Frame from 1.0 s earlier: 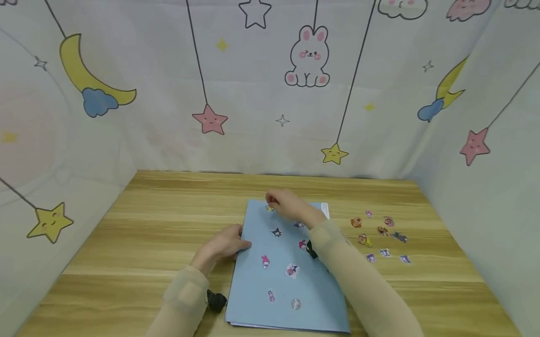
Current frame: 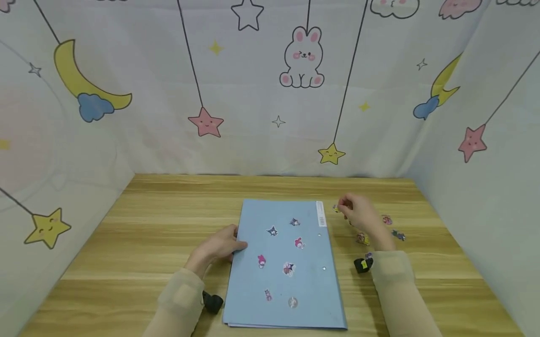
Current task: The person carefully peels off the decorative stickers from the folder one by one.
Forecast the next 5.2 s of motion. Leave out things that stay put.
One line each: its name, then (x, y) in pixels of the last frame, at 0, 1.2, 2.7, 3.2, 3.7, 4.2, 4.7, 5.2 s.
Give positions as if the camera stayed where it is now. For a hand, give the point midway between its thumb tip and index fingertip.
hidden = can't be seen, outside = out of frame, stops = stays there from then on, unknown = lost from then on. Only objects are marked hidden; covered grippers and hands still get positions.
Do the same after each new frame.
small white and yellow sticker: (337, 208) (339, 227) stops
right hand: (333, 207) (335, 225) (271, 223) (268, 231) stops

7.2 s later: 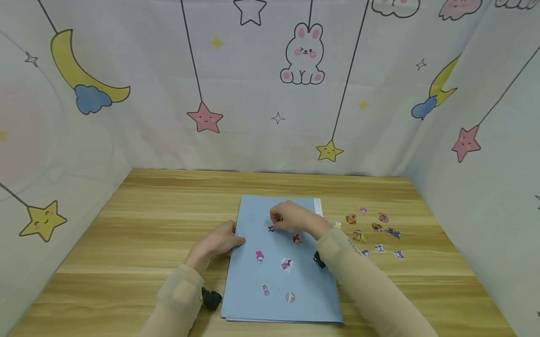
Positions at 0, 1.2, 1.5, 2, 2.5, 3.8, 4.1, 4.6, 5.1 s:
black and white Kuromi sticker: (272, 227) (336, 221) (350, 231) (347, 247) (341, 248) (342, 249) hidden hidden hidden
right hand: (270, 225) (334, 221) (350, 231) (343, 244) (338, 245) (334, 229) (316, 228) (296, 235) (293, 241)

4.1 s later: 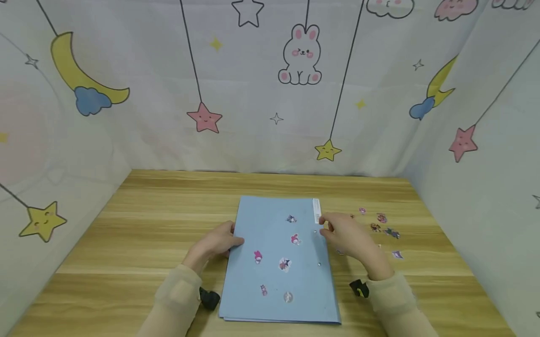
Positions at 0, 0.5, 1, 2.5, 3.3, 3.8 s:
right hand: (314, 228) (294, 235) (291, 241) (289, 240) (290, 234) (292, 233)

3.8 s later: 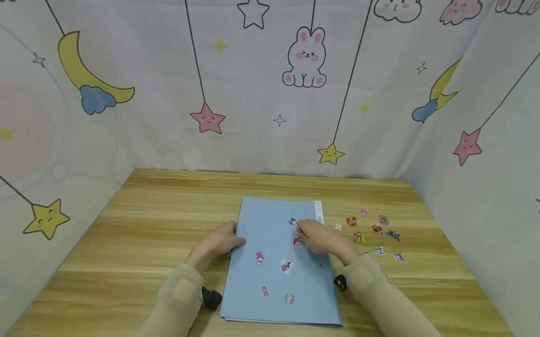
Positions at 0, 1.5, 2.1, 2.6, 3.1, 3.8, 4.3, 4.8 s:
pink and white My Melody sticker: (297, 242) (375, 221) (408, 244) stops
right hand: (294, 234) (370, 218) (405, 243) (405, 247) (410, 243) (324, 216) (289, 217) (287, 221)

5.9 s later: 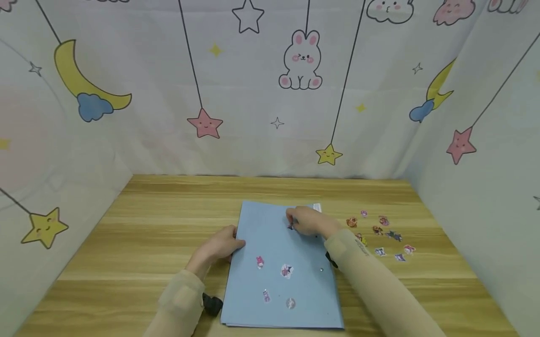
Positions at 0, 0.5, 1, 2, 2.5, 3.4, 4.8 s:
purple Kuromi sticker: (291, 226) (292, 224) (292, 224) (292, 224) (293, 224) (300, 215) (361, 267)
right hand: (286, 223) (286, 222) (286, 221) (285, 220) (287, 220) (297, 211) (356, 258)

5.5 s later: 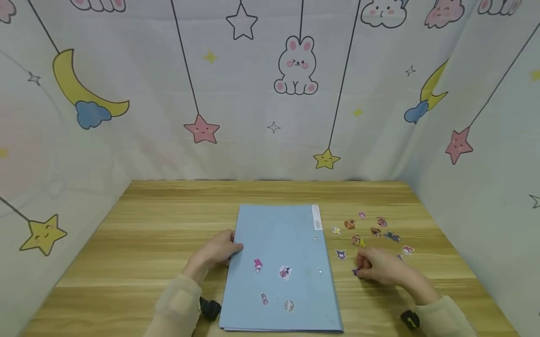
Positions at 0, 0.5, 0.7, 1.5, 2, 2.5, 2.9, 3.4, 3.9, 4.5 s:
right hand: (351, 270) (351, 264) (352, 260) (278, 258) (256, 262) (255, 264) (254, 268) (252, 265) stops

